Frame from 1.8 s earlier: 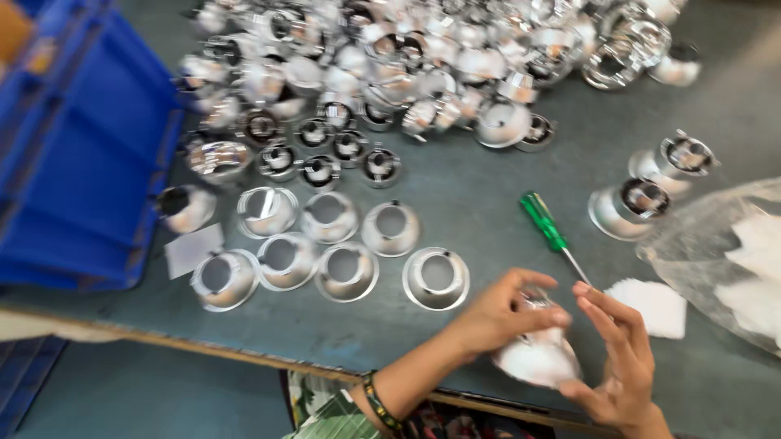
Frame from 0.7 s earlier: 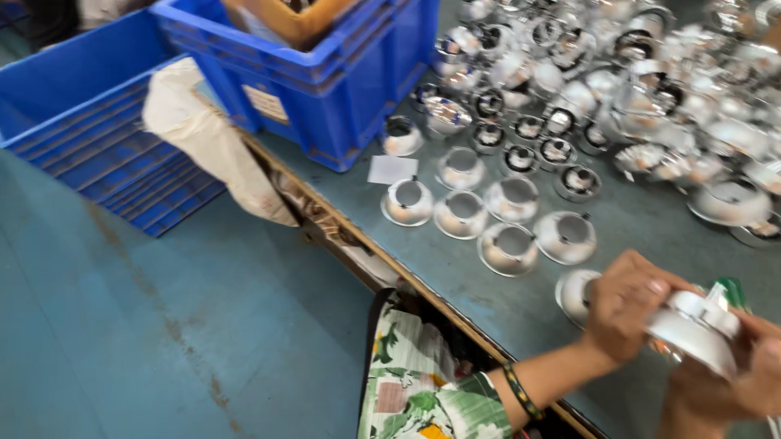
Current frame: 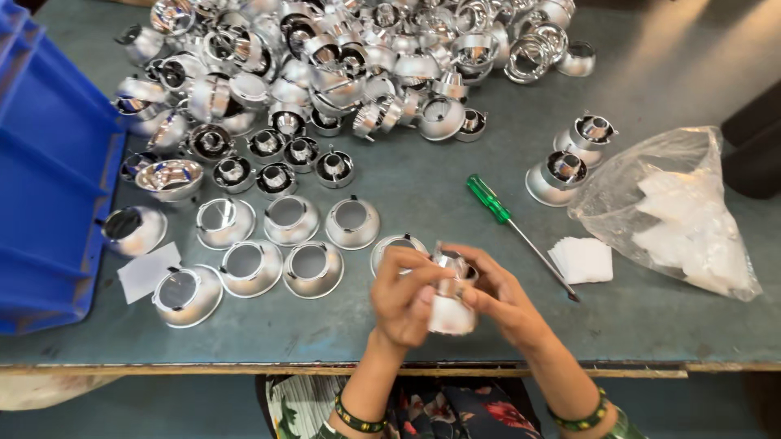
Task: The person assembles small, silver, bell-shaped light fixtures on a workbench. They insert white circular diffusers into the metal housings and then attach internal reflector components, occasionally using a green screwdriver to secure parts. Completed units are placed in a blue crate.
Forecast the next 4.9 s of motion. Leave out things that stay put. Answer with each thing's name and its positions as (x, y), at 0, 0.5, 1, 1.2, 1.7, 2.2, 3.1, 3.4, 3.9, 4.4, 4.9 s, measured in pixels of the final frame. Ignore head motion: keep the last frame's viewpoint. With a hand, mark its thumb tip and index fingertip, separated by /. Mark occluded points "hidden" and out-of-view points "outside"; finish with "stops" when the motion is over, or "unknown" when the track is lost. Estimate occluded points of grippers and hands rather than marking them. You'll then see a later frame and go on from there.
silver bell fixture with reflector fitted: (450, 296) (497, 256) stops
silver bell-shaped housing: (397, 256) (397, 256) (397, 256) (397, 259) (411, 307) (413, 308) (411, 314) (408, 318) (412, 305) (410, 303) (421, 324)
small chrome reflector insert: (334, 168) (334, 168) (330, 147) (336, 205) (406, 294) (409, 298) (408, 310) (405, 319) (409, 301) (410, 296) (421, 319)
left hand: (432, 288)/(442, 265) (347, 224)/(325, 193) (358, 168)/(328, 113) (369, 221)/(331, 164) (425, 323)/(390, 262) (427, 323)/(396, 266) (434, 332)/(412, 280) (431, 343)/(408, 291) (435, 330)/(411, 272) (434, 326)/(411, 272) (448, 345)/(424, 285)
right hand: (471, 286)/(457, 247) (508, 277)/(537, 232) (415, 308)/(419, 239) (403, 293)/(400, 215) (419, 330)/(436, 250) (423, 339)/(431, 268) (425, 352)/(420, 286) (427, 357)/(417, 295) (430, 341)/(435, 271) (393, 235)/(382, 230) (392, 261)/(381, 278)

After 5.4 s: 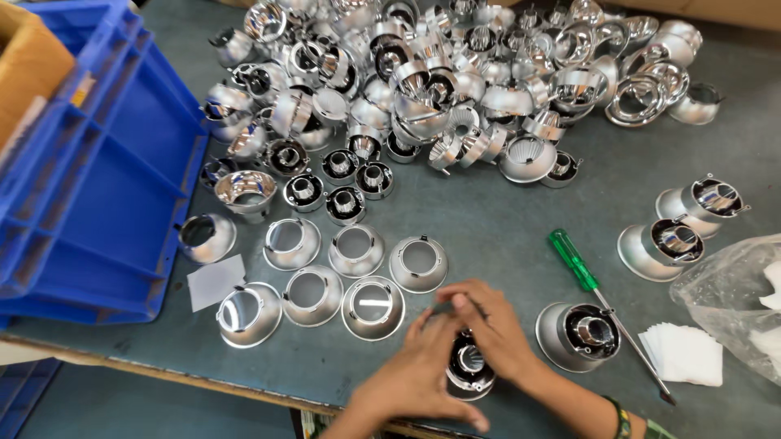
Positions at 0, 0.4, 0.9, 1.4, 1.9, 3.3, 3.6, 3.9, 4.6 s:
silver bell-shaped housing: (419, 263) (419, 263) (419, 263) (419, 263) (428, 255) (441, 275) (443, 275) (442, 273) (444, 266)
small chrome reflector insert: (444, 151) (444, 151) (410, 196) (370, 248) (392, 266) (429, 264) (432, 266) (433, 266) (436, 257)
small chrome reflector insert: (471, 148) (471, 148) (474, 151) (477, 175) stops
left hand: (482, 417)/(463, 303) (442, 196)/(452, 156) (468, 153)/(468, 123) (383, 260)/(367, 218) (419, 287)/(381, 237) (450, 287)/(411, 242) (454, 285)/(422, 241) (458, 288)/(414, 243) (461, 282)/(418, 236)
right hand: (463, 299)/(446, 297) (529, 386)/(523, 371) (516, 362)/(512, 354) (479, 293)/(474, 261) (415, 282)/(407, 213) (434, 305)/(444, 235) (442, 300)/(442, 239) (447, 304)/(446, 245) (442, 296)/(446, 234)

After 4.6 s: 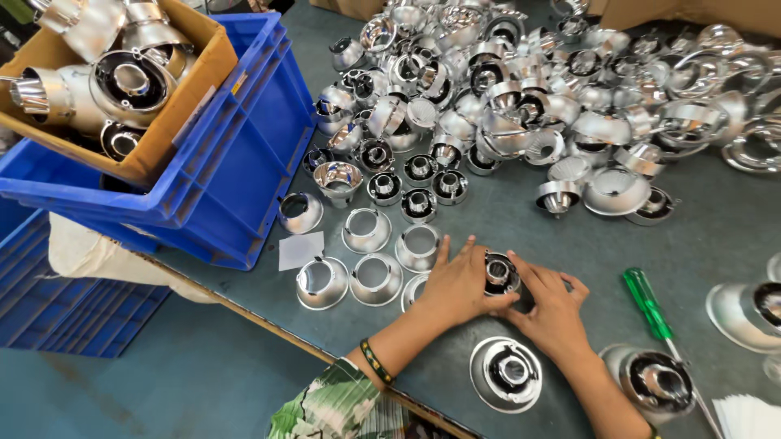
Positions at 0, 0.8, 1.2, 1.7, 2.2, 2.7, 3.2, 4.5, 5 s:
silver bell-shaped housing: (503, 283) (496, 309) (501, 318) (492, 305) (550, 297) stops
silver bell-shaped housing: (417, 295) (417, 295) (417, 295) (417, 295) (431, 303) (451, 305) (428, 318) (439, 316) (450, 303)
small chrome reflector insert: (497, 273) (500, 296) (503, 308) (500, 297) (561, 290) stops
small chrome reflector insert: (558, 198) (558, 198) (558, 198) (558, 198) (558, 198) (559, 185) (478, 272) (459, 294) (465, 286)
left hand: (517, 303)/(482, 249) (499, 228)/(500, 226) (498, 244)/(499, 242) (464, 182)/(467, 176) (450, 312)/(422, 266) (472, 319)/(449, 271) (463, 340)/(423, 262) (463, 339)/(421, 280) (468, 328)/(430, 272)
right hand: (496, 312)/(511, 252) (508, 228)/(496, 222) (518, 251)/(506, 245) (485, 301)/(499, 241) (549, 297)/(563, 240) (516, 183)/(509, 140) (483, 252)/(471, 247) (459, 329)/(434, 281) (466, 320)/(439, 266)

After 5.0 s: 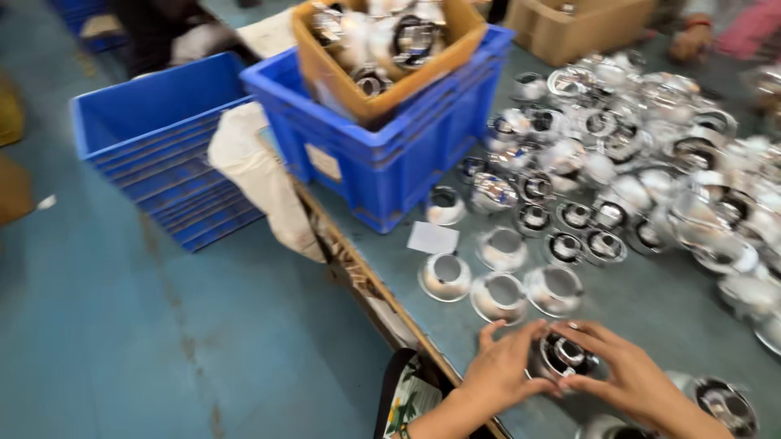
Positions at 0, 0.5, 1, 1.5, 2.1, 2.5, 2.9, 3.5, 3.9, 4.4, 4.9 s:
silver bell-shaped housing: (555, 361) (563, 360) (553, 364) (560, 381) (551, 386) (551, 367) (600, 369) (617, 386) (624, 401) (572, 364) (625, 353)
small chrome reflector insert: (566, 352) (567, 350) (552, 358) (558, 378) (550, 382) (549, 338) (611, 340) (630, 354) (636, 367) (575, 334) (645, 345)
left hand: (557, 395)/(541, 321) (585, 386)/(580, 315) (583, 393)/(575, 330) (575, 405)/(580, 365) (566, 402)/(575, 368) (565, 349)/(565, 321) (550, 317)/(576, 305) (579, 341)/(601, 331) (583, 356)/(607, 344) (579, 363)/(567, 310) (618, 367)/(601, 288)
right hand: (561, 386)/(550, 320) (563, 376)/(581, 303) (556, 403)/(585, 313) (574, 409)/(580, 327) (563, 416)/(571, 339) (569, 395)/(594, 325) (643, 362)/(621, 338) (664, 376)/(650, 342) (678, 396)/(656, 361) (614, 398)/(633, 367) outside

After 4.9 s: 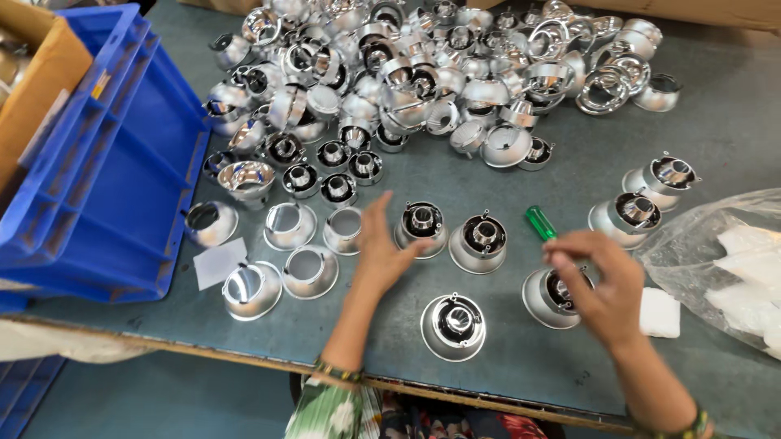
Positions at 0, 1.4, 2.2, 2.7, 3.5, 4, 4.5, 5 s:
silver bell-shaped housing: (347, 230) (347, 230) (347, 230) (383, 322) (391, 319) (395, 326) (391, 318) (403, 307)
small chrome reflector insert: (469, 135) (444, 247) (343, 267) (374, 312) (386, 313) (395, 327) (386, 313) (399, 279)
left hand: (430, 242)/(385, 193) (420, 345)/(358, 266) (364, 294)/(339, 246) (390, 342)/(362, 284) (405, 349)/(390, 280) (411, 350)/(400, 298) (406, 332)/(391, 285) (366, 303)/(372, 270)
right hand: (555, 252)/(551, 243) (457, 258)/(432, 211) (387, 351)/(414, 278) (390, 350)/(394, 287) (401, 352)/(411, 278) (411, 363)/(417, 286) (396, 355)/(404, 279) (425, 289)/(409, 273)

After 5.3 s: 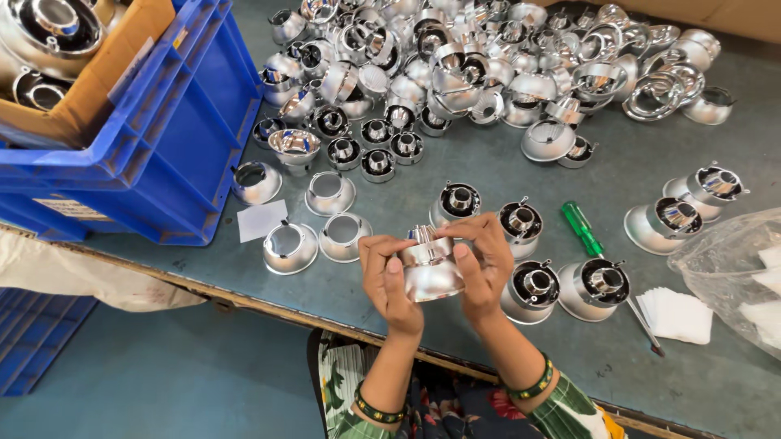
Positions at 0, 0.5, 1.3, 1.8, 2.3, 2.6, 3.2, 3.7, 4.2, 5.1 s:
silver bell-shaped housing: (433, 279) (437, 282) (399, 204) stops
silver bell-shaped housing: (344, 237) (344, 237) (344, 237) (347, 237) (395, 270) (389, 272) (389, 272) (391, 272) (391, 275) (404, 275)
small chrome reflector insert: (426, 249) (432, 250) (395, 184) (403, 183) stops
small chrome reflector insert: (377, 165) (377, 165) (377, 165) (377, 165) (377, 165) (377, 165) (364, 143) (344, 241) (356, 254) (394, 273)
left hand: (392, 262)/(410, 246) (400, 264)/(416, 249) (411, 202)/(381, 154) (364, 238)/(344, 198) (403, 274)/(395, 238) (393, 209)/(378, 176) (391, 152)/(357, 121) (313, 239)/(343, 224) (339, 256)/(351, 232) (421, 287)/(394, 239)
right hand: (456, 254)/(442, 235) (467, 256)/(450, 238) (477, 307)/(479, 282) (502, 338)/(500, 325) (466, 357)/(460, 347) (454, 356)/(449, 347) (454, 348)/(450, 337) (390, 304)/(405, 244) (389, 308)/(402, 248) (402, 310)/(414, 242)

